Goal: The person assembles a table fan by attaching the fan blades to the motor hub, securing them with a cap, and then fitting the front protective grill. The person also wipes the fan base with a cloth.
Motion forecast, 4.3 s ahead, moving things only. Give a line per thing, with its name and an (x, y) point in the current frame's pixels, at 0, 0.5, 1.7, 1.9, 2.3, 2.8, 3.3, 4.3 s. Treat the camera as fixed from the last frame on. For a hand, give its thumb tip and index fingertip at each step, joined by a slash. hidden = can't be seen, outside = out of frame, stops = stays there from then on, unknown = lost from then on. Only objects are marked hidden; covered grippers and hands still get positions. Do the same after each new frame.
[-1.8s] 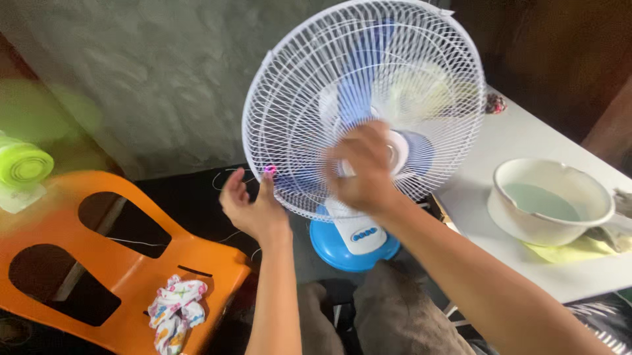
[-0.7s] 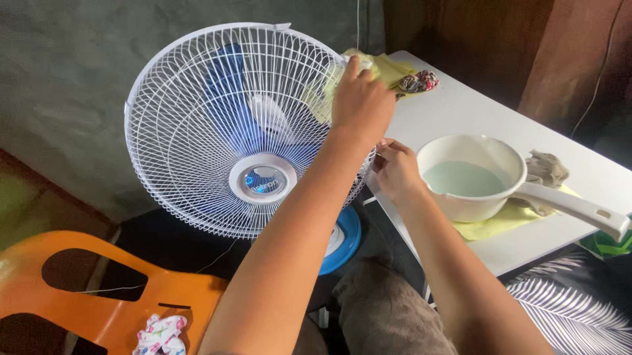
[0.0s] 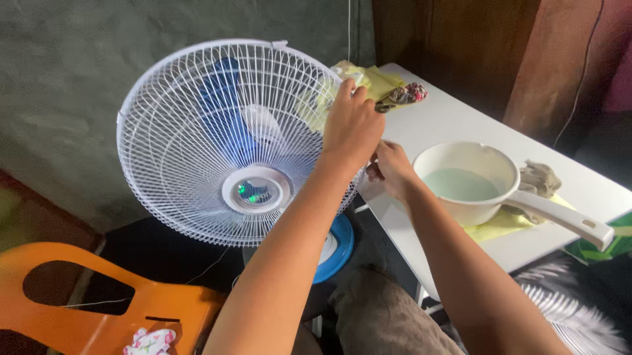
white and blue table fan: (255, 168) (256, 165) (258, 164) (259, 166) (256, 163) (267, 165) (263, 169) (263, 169)
left hand: (369, 125)/(365, 130) (371, 122)/(366, 128) (379, 123)/(373, 126) (377, 124)/(372, 129) (378, 119)/(371, 125) (312, 168)/(315, 155) (219, 240)/(216, 233) (181, 293)/(188, 285)
right hand: (372, 142)/(371, 155) (370, 140)/(366, 152) (354, 175)/(381, 144) (340, 181)/(380, 145) (347, 179)/(369, 155) (354, 176)/(376, 142) (352, 196)/(368, 174) (266, 256)/(263, 252)

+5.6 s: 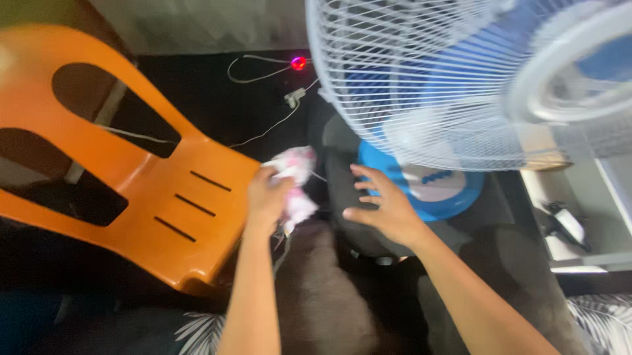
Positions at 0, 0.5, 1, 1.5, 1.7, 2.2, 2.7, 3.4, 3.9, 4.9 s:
white and blue table fan: (474, 84) (474, 84) (484, 81) (487, 79) (482, 79) (476, 77) (453, 63) (446, 53) (452, 54) (449, 59)
white floral cloth: (293, 185) (446, 191) (390, 204) (426, 202) (404, 205) (424, 194) (419, 181) (386, 170) (391, 175) (387, 202)
dark gray swivel stool: (405, 212) (405, 212) (405, 212) (405, 212) (405, 212) (405, 212) (393, 212) (386, 195) stops
left hand: (291, 184)/(282, 173) (416, 191)/(404, 179) (383, 171)/(372, 161) (376, 169)/(366, 159) (371, 169)/(356, 156) (378, 183)/(351, 152) (386, 214)/(358, 185) (350, 207)/(340, 180) (361, 216)/(360, 201) (359, 177)/(351, 153)
right hand: (348, 215)/(354, 172) (454, 192)/(472, 176) (397, 210)/(399, 175) (430, 188)/(439, 176) (402, 215)/(408, 179) (412, 204)/(444, 166) (413, 182)/(425, 155) (377, 194)/(379, 163) (390, 185)/(397, 163) (406, 197)/(408, 174)

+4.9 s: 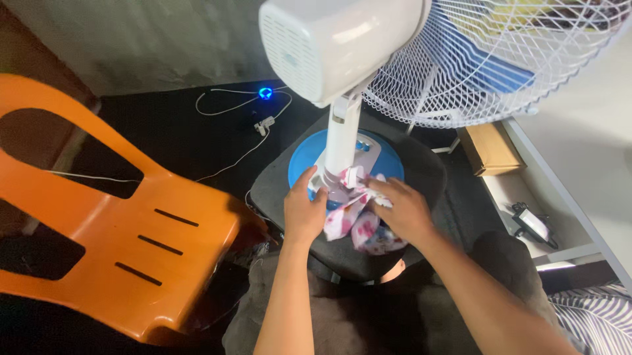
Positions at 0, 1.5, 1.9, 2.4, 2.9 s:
white and blue table fan: (385, 69) (381, 73) (378, 76) (376, 69) (364, 66)
white floral cloth: (357, 211) (359, 159) (361, 180) (360, 189) (365, 209)
left hand: (324, 189)/(314, 167) (308, 178)/(311, 177) (303, 176)/(303, 178) (331, 179)/(318, 168) (319, 187)/(319, 175)
right hand: (374, 203)/(373, 181) (352, 154)/(376, 131) (338, 176)/(354, 145) (366, 190)/(363, 167) (360, 241)/(366, 184)

